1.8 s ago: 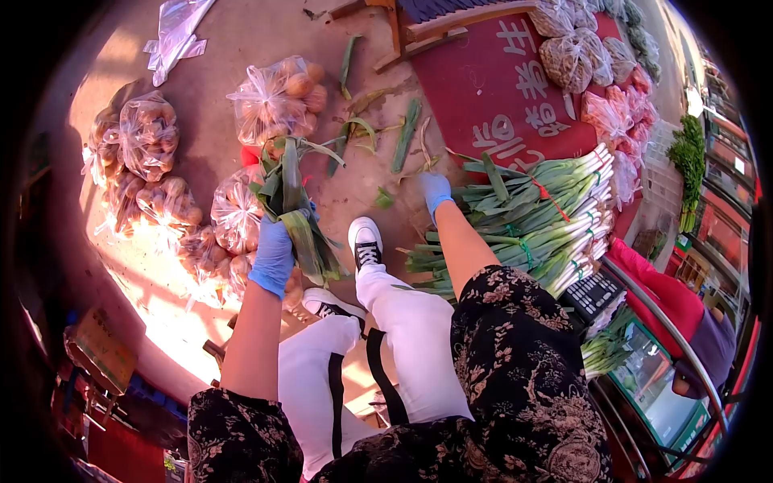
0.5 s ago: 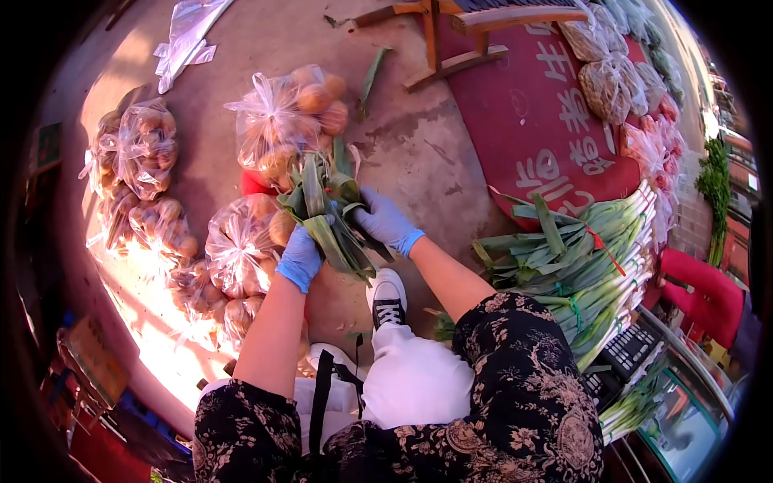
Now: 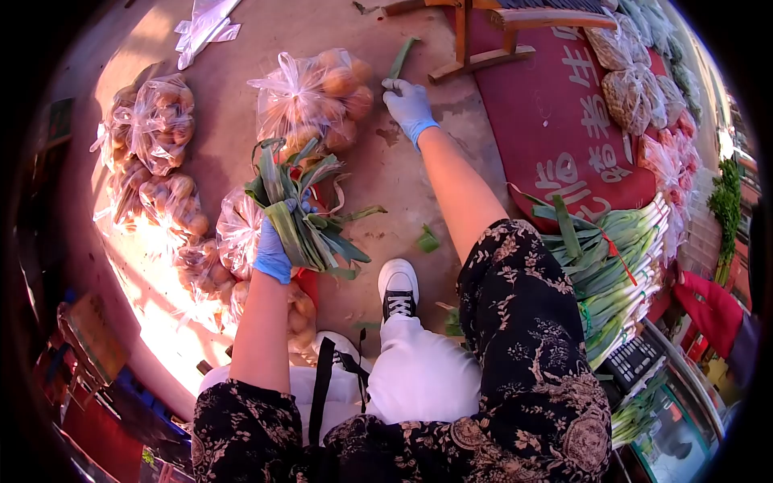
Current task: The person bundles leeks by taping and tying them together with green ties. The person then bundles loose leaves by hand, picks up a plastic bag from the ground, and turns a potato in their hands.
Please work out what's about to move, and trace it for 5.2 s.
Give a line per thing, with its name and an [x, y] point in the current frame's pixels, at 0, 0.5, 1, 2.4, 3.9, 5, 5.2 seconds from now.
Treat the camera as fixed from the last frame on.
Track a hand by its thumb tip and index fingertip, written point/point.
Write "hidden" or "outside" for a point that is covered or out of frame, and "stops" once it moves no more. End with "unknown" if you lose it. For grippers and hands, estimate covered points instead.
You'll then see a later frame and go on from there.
bunch of loose green leek leaves: [296, 211] [306, 219] [276, 228] [214, 323] hidden hidden hidden
left hand: [293, 202]/[301, 196] [306, 224]/[313, 214] [276, 226]/[285, 213] [202, 354]/[212, 328] unknown
right hand: [386, 94]/[388, 86] [349, 208]/[336, 195] [390, 235]/[381, 227] [200, 329]/[187, 307] unknown

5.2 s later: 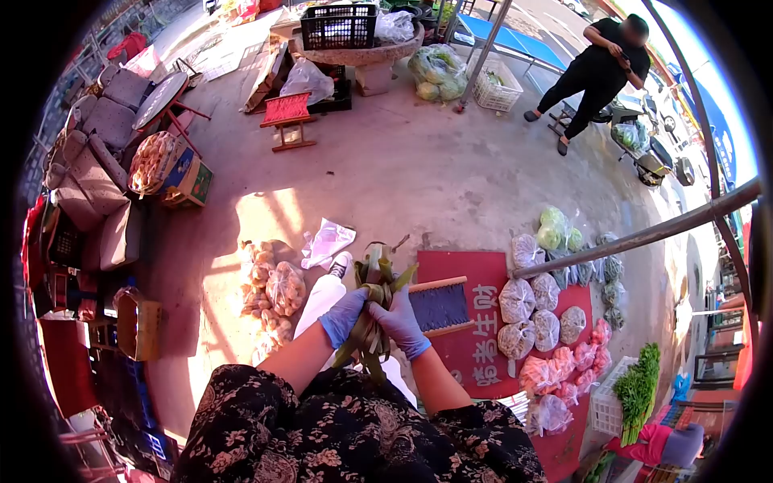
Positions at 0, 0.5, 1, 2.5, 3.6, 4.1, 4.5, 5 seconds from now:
bunch of loose green leek leaves: [373, 308] [362, 238] [376, 199] [462, 96] [489, 78] [489, 78] [489, 78] hidden
left hand: [382, 293]/[390, 284] [369, 139]/[378, 142] [402, 88]/[406, 95] [527, 61]/[528, 67] [515, 51]/[512, 52] [540, 81]/[539, 85] [549, 106]/[548, 111] [524, 113]/[519, 117]
right hand: [369, 304]/[383, 271] [363, 140]/[374, 129] [401, 94]/[403, 96] [532, 58]/[535, 63] [527, 66]/[525, 67] [538, 92]/[537, 92] [540, 120]/[539, 120] [504, 114]/[504, 116]

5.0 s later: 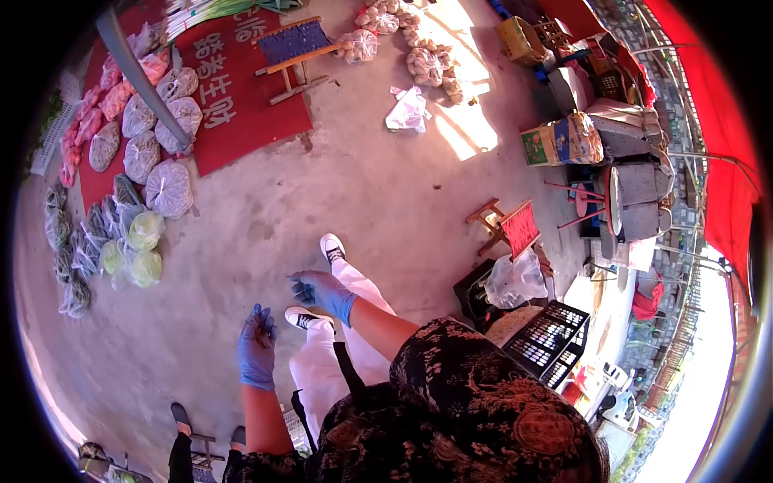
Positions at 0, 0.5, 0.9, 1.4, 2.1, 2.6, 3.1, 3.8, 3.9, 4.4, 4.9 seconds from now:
empty white plastic bag: [408, 110] [408, 110] [408, 110] [408, 110] [404, 103] [371, 45] [309, 35] [302, 42] stops
left hand: [251, 320]/[257, 307] [365, 150]/[368, 147] [421, 86]/[426, 88] [429, 58]/[430, 65] [402, 95]/[402, 101] [389, 32]/[380, 32] [362, 27]/[339, 28] [471, 38]/[460, 39] [479, 36]/[472, 39] [477, 40]/[467, 42] [469, 50]/[464, 49]
right hand: [296, 277]/[291, 279] [418, 139]/[409, 142] [458, 92]/[449, 91] [438, 107]/[435, 110] [416, 101]/[411, 102] [409, 30]/[401, 36] [419, 37]/[411, 40] [488, 39]/[485, 41] [485, 27]/[481, 28] [496, 65]/[493, 68] [494, 86]/[493, 87]

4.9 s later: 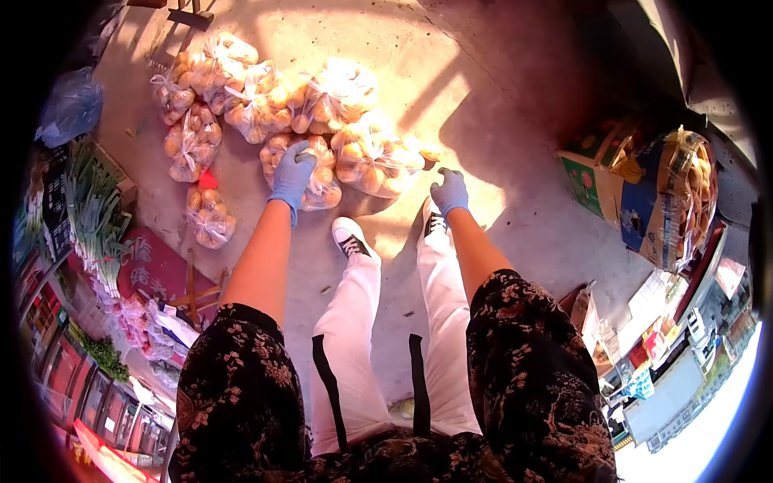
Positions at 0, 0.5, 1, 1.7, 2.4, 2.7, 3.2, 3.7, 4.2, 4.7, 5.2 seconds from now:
potato: [430, 152] [430, 156] [507, 283] [522, 447] [545, 452] [543, 445] [595, 426] [602, 410] [604, 408] [589, 387] hidden
left hand: [311, 158]/[305, 147] [390, 163]/[392, 158] [538, 312]/[517, 277] outside/[552, 462] [560, 474]/[556, 460] [560, 461]/[556, 453] [613, 444]/[609, 432] [616, 425]/[613, 417] [613, 423]/[609, 417] [606, 401]/[601, 398] [590, 412]/[585, 412]
right hand: [435, 185]/[441, 173] [433, 157]/[438, 150] [546, 338]/[539, 290] outside [551, 482]/[552, 469] [558, 478]/[555, 464] [609, 459]/[612, 443] [606, 436]/[607, 425] [605, 429]/[605, 422] [594, 405]/[590, 401] [579, 407]/[579, 405]

